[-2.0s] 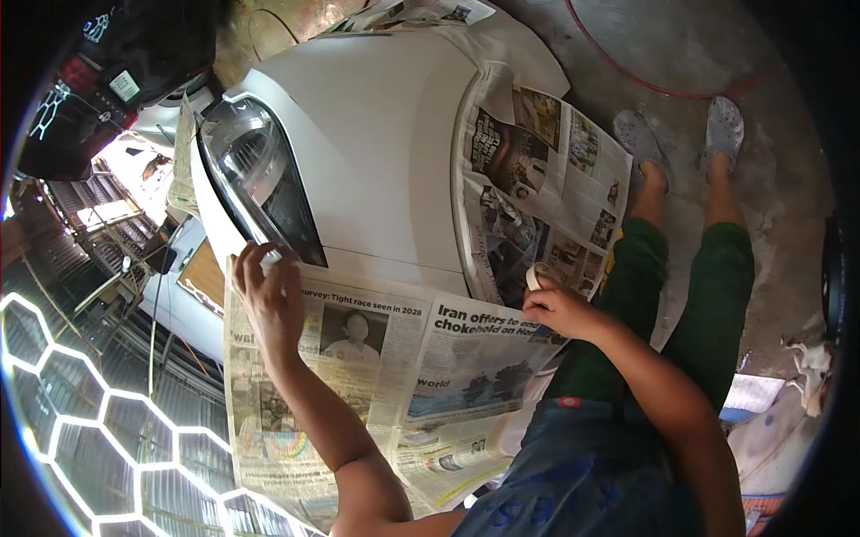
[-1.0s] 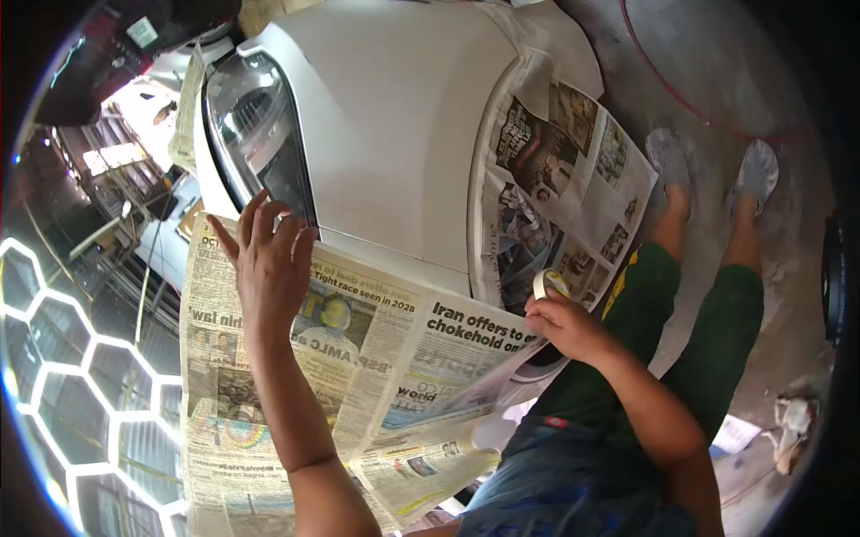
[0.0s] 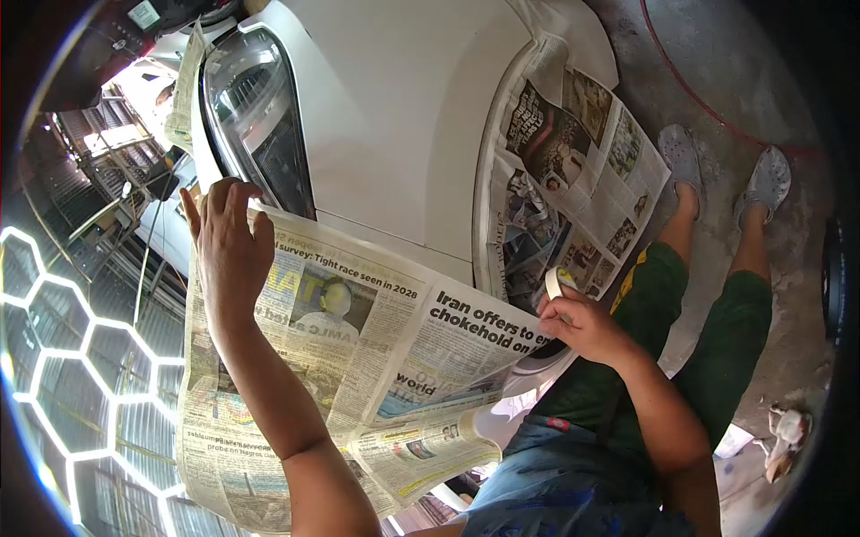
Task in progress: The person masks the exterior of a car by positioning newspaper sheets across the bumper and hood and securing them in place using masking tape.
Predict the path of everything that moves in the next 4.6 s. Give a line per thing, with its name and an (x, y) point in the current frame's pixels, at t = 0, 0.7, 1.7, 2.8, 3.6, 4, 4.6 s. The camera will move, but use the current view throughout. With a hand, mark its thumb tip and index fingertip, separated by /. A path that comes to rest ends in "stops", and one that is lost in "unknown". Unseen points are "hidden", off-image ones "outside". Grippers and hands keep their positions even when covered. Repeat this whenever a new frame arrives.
large open newspaper sheet: (352, 369) (356, 369) (350, 365) (347, 361) (364, 365) (375, 366) (379, 361)
left hand: (255, 214)/(256, 194) (293, 218)/(264, 206) (293, 217)/(260, 207) (287, 220)/(258, 209) (291, 216)/(282, 177) (291, 260)/(310, 226) (313, 272)/(334, 235)
right hand: (542, 328)/(549, 323) (542, 322)/(548, 317) (539, 321)/(548, 315) (538, 320)/(547, 314) (540, 316)/(549, 312) (541, 314)/(547, 312) (536, 309)/(541, 306)

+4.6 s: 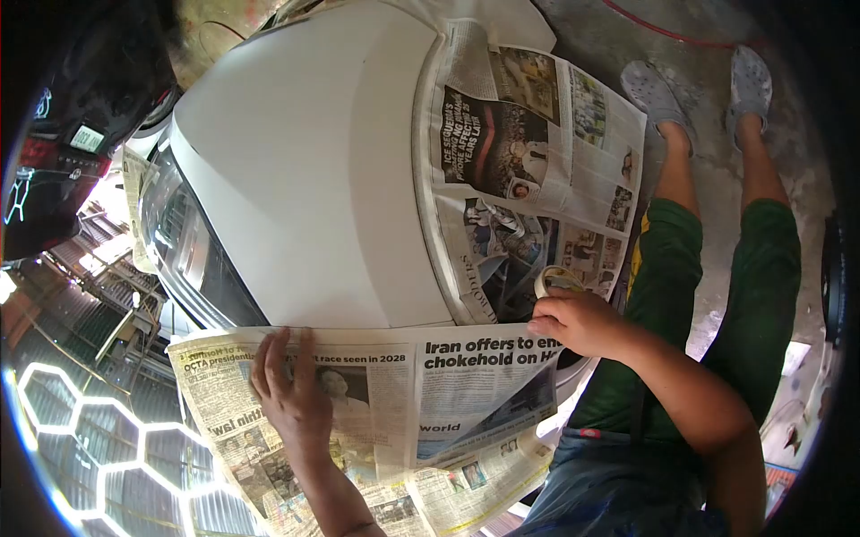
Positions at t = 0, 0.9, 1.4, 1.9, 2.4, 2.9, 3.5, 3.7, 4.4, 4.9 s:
large open newspaper sheet: (383, 432) (390, 427) (395, 424) (397, 425) (403, 431) (407, 432) (405, 432) (403, 432) (395, 414) (380, 415)
masking tape roll: (558, 286) (557, 281) (559, 280) (564, 278) (566, 272) (566, 274) (567, 272) (565, 273) (597, 243) (532, 321)
left hand: (301, 368)/(305, 331) (431, 393)/(426, 351) (455, 393)/(452, 349) (474, 392)/(469, 343) (411, 350)/(407, 333) (426, 351)/(430, 333) (444, 355)/(448, 327) (450, 361)/(457, 328) (502, 400)/(511, 364) (529, 454)/(540, 440)
right hand: (534, 330)/(540, 322) (527, 324)/(535, 317) (530, 323)/(538, 319) (526, 334)/(543, 321) (530, 332)/(544, 320) (534, 333)/(546, 324) (534, 332)/(547, 323) (530, 329)/(544, 321) (544, 285)/(556, 272) (496, 349)/(494, 319)

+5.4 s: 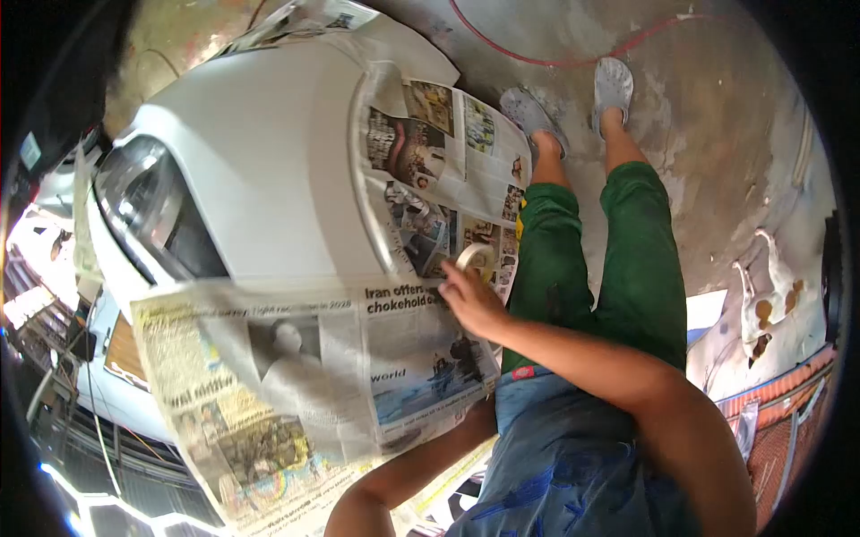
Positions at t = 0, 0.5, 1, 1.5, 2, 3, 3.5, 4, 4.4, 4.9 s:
large open newspaper sheet: (322, 403) (343, 392) (390, 396) (349, 394) (324, 412) (324, 414) (331, 401) stops
masking tape roll: (476, 263) (241, 322) (173, 285) (138, 370) (228, 465) (237, 447) (236, 460) (236, 456) (237, 461) (235, 463)
left hand: (506, 419)/(503, 413) (485, 393)/(489, 374) (332, 498)/(327, 484) (312, 499)/(303, 493) (313, 485)/(300, 485) (283, 489)/(273, 486) (255, 454)/(250, 446) (253, 461)/(253, 455) (254, 460)/(255, 454) (255, 450)/(256, 443)
right hand: (443, 287)/(446, 262) (252, 378)/(219, 338) (194, 313)/(178, 296) (185, 388)/(153, 351) (268, 477)/(252, 470) (269, 457)/(261, 451) (241, 463)/(231, 457) (254, 459)/(247, 452) (255, 464)/(250, 459) (249, 467)/(246, 459)

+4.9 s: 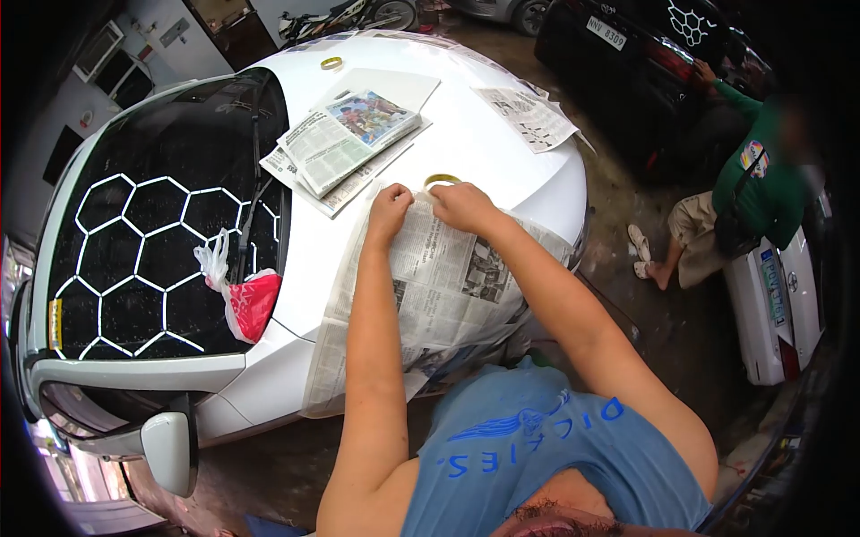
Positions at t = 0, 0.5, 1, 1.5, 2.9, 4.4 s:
masking tape roll: (443, 187) (451, 182) (601, 271) (594, 403) (645, 401) (658, 409)
left hand: (414, 196)/(413, 198) (406, 186)/(406, 187) (405, 176)/(395, 178) (406, 180)/(383, 170) (627, 410)/(625, 405) (638, 419)/(632, 416)
right hand: (441, 206)/(437, 201) (435, 196)/(436, 189) (590, 280)/(593, 272) (588, 401)/(593, 400) (644, 417)/(636, 410) (655, 427)/(651, 421)

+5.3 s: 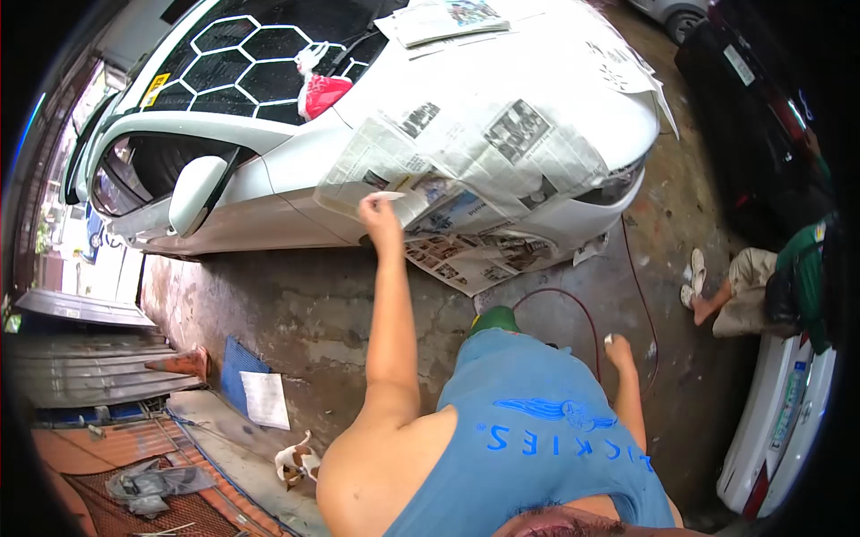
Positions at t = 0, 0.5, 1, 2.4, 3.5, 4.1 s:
masking tape roll: (611, 341) hidden hidden (620, 333) hidden (589, 342)
folded newspaper with color photo: (450, 19) (450, 19) (450, 19) (458, 13) (522, 195) (557, 321)
left hand: (383, 195)/(379, 195) (326, 175)/(315, 177) (309, 170)/(279, 187) (407, 22)/(407, 27) (435, 283)/(433, 271) (558, 346)/(558, 333)
right hand: (608, 340)/(611, 341) (572, 342)/(577, 349) (555, 309)/(563, 314) (614, 317)/(613, 315) (600, 176)/(590, 169) (570, 376)/(564, 357)

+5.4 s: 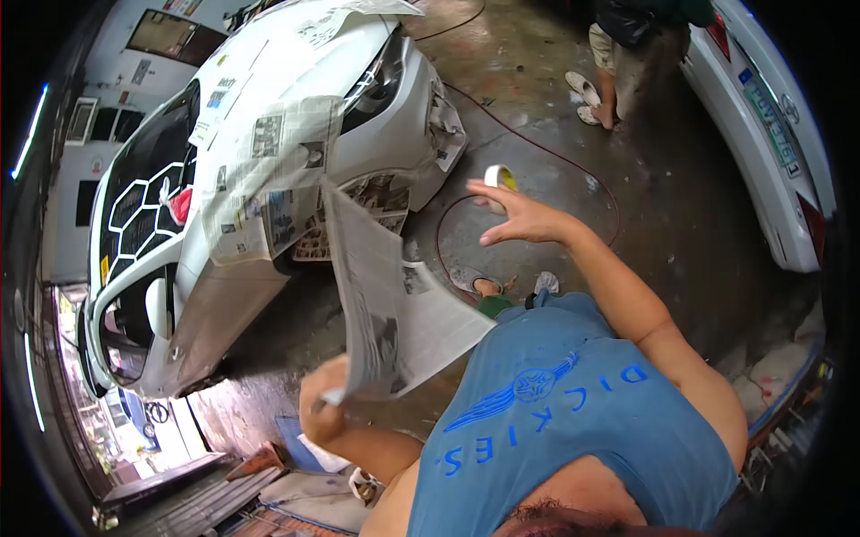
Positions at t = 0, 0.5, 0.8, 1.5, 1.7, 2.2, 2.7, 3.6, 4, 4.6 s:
masking tape roll: (500, 185) (450, 219) (506, 187) (476, 212) (464, 216) (473, 220) (484, 218) (558, 158) (507, 201) (529, 125)
folded newspaper with color photo: (390, 309) (401, 312) (447, 246) (447, 206) (408, 203) (431, 232) (444, 239) (462, 214) (456, 193) (476, 169)
left hand: (345, 386)/(350, 372) (332, 352)/(333, 344) (455, 267)/(423, 253) (454, 252)/(458, 250) (442, 257)/(446, 250) (454, 263)/(453, 248) (458, 262)/(462, 250) (389, 269)/(389, 265) (466, 239)/(469, 234) (431, 201)/(418, 201)
right hand: (484, 244)/(468, 186) (454, 258)/(451, 254) (488, 224)/(487, 216) (466, 261)/(454, 240) (457, 269)/(444, 247) (463, 265)/(452, 244) (472, 262)/(461, 243) (534, 170)/(531, 173) (493, 239)/(488, 220) (532, 154)/(511, 130)

